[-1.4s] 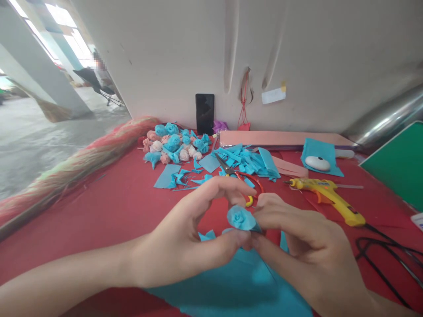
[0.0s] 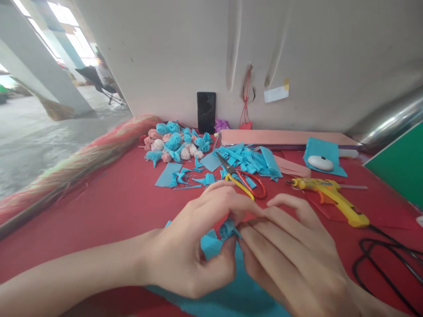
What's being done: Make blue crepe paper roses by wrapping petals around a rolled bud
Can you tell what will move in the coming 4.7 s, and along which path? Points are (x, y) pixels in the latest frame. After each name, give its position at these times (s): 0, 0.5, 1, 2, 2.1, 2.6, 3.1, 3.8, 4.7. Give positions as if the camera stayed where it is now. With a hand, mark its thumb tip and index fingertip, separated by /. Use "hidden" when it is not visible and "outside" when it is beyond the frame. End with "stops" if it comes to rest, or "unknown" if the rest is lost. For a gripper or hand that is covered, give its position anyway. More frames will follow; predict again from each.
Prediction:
blue paper rose on wire stem: (227, 230) (231, 221) (243, 205) (240, 228) (239, 228) (238, 234) (237, 236) (235, 246) (243, 213)
left hand: (229, 239)/(270, 223) (236, 230)/(255, 198) (229, 185)/(245, 184) (235, 217)/(238, 223) (234, 217)/(237, 225) (241, 211)/(235, 225) (242, 212)/(237, 228) (241, 226)/(239, 242) (226, 216)/(244, 213)
right hand: (244, 233)/(237, 235) (248, 227)/(241, 232) (257, 204)/(244, 211) (247, 222)/(236, 244) (247, 223)/(237, 246) (252, 228)/(245, 251) (250, 231)/(243, 255) (247, 239)/(240, 265) (239, 226)/(250, 263)

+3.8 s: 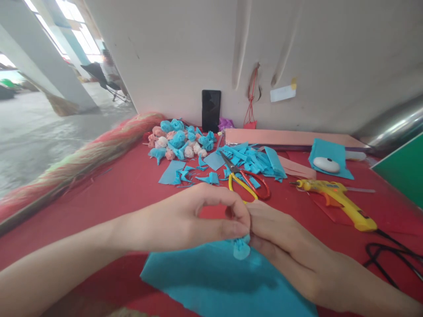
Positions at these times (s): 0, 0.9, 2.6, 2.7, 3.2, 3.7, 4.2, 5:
blue paper rose on wire stem: (241, 246) (249, 213) (251, 221) (251, 223) (254, 221) (257, 220) (252, 231) (253, 230)
left hand: (248, 226)/(245, 242) (233, 215)/(251, 213) unknown
right hand: (253, 239)/(246, 266) (246, 226)/(256, 264) (237, 244)/(258, 277) (236, 250)/(255, 277) (238, 243)/(252, 266) (243, 236)/(253, 272) (249, 246)/(248, 274) (255, 246)/(255, 264)

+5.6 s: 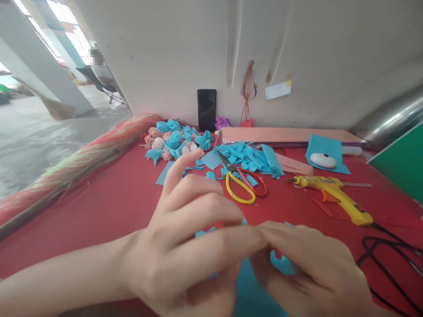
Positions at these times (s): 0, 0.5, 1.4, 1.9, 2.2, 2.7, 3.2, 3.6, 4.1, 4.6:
blue paper rose on wire stem: (249, 231) (251, 233) (249, 245) (248, 243) (246, 233) (248, 234) (250, 226) (261, 192) (256, 186) (253, 185)
rounded blue paper petal: hidden hidden hidden hidden hidden hidden hidden (232, 234) (233, 236) (233, 221)
left hand: (219, 230)/(258, 241) (231, 216)/(254, 226) (249, 221)/(245, 238) (251, 253)/(251, 248) (250, 235)/(249, 235) (251, 234)/(252, 237) (250, 224)/(249, 224) (234, 208)/(235, 213) (227, 234)/(231, 239) (231, 221)/(230, 224)
right hand: (251, 241)/(247, 259) (260, 230)/(241, 234) (265, 245)/(247, 252) (254, 237)/(238, 247) (262, 231)/(241, 234) (263, 230)/(248, 237) (269, 228)/(249, 219) (266, 197)/(254, 209) (262, 191)/(250, 198) (261, 192)/(247, 201)

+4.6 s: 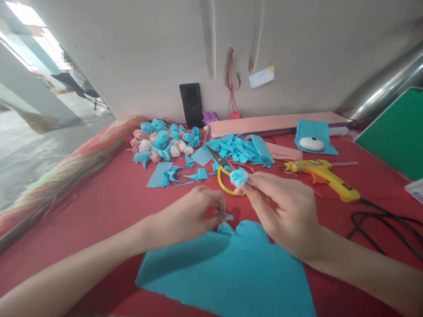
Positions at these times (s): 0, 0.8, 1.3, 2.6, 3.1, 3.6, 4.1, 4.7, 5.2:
blue paper rose on wire stem: (239, 178) (238, 165) (248, 174) hidden (272, 203) stops
large blue crepe paper sheet: (226, 273) (226, 273) (228, 278) (198, 295) (198, 302) stops
rounded blue paper petal: (225, 216) (222, 185) (230, 193) hidden (255, 222) stops
small blue paper petal: hidden hidden hidden (207, 229) (209, 230) (205, 226) (198, 236) (196, 241) (196, 244)
left hand: (224, 215)/(223, 219) (220, 187)/(210, 183) (212, 247)/(214, 236) (197, 247)/(201, 252) (208, 234)/(201, 231) (201, 222)/(203, 225) (199, 231)/(205, 237) (200, 236)/(204, 248) (201, 243)/(212, 249)
right hand: (246, 184)/(234, 194) (238, 170)/(238, 182) (251, 176)/(249, 187) unknown

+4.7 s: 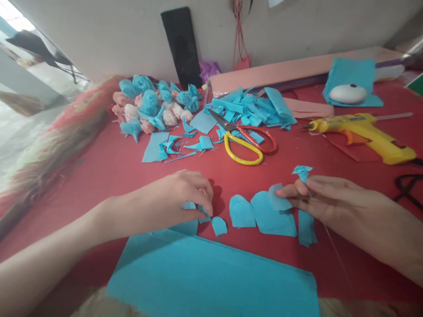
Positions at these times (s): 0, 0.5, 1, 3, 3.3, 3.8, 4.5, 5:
blue paper rose on wire stem: (303, 172) (303, 172) (303, 172) hidden (303, 171) (303, 173) (305, 170) (323, 158)
large blue crepe paper sheet: (211, 275) (211, 275) (211, 275) (211, 275) (211, 275) (211, 275) (240, 305) (272, 274)
rounded blue paper petal: (279, 197) (279, 197) (279, 197) hidden (279, 195) (278, 197) (281, 192) (294, 180)
left hand: (208, 211)/(213, 222) (209, 218)/(222, 223) (225, 236)/(225, 211) (249, 226)/(252, 209) (246, 222)/(252, 205) (191, 238)/(202, 232) (203, 244)/(210, 254) (234, 220)/(241, 227)

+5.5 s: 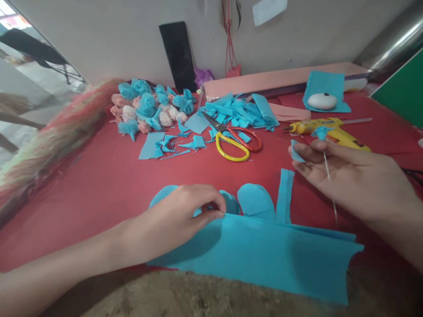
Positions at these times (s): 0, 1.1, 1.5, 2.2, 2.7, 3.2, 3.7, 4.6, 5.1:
blue paper rose on wire stem: (321, 133) (294, 150) (308, 198) (298, 216) (298, 217) (316, 212) (323, 193) (313, 216) (301, 204)
large blue crepe paper sheet: (254, 250) (233, 237) (229, 235) (232, 238) (232, 240) (237, 255) (229, 241) (230, 239) (226, 238)
rounded blue paper petal: (297, 152) (273, 168) (313, 241) (307, 256) (305, 255) (319, 247) (316, 229) (317, 249) (301, 239)
left hand: (216, 208)/(223, 217) (240, 197)/(239, 199) (184, 197)/(189, 200) (181, 211)/(186, 202) (180, 216)/(185, 209) (175, 238)/(190, 246) (176, 223)/(179, 226) (178, 217)/(187, 205) (177, 211)/(187, 204)
right hand: (316, 141)/(326, 144) (295, 153)/(295, 161) (314, 210)/(331, 226) (305, 228)/(309, 246) (306, 228)/(316, 250) (315, 222)/(328, 242) (320, 204)/(336, 224) (315, 226)/(332, 256) (306, 215)/(316, 236)

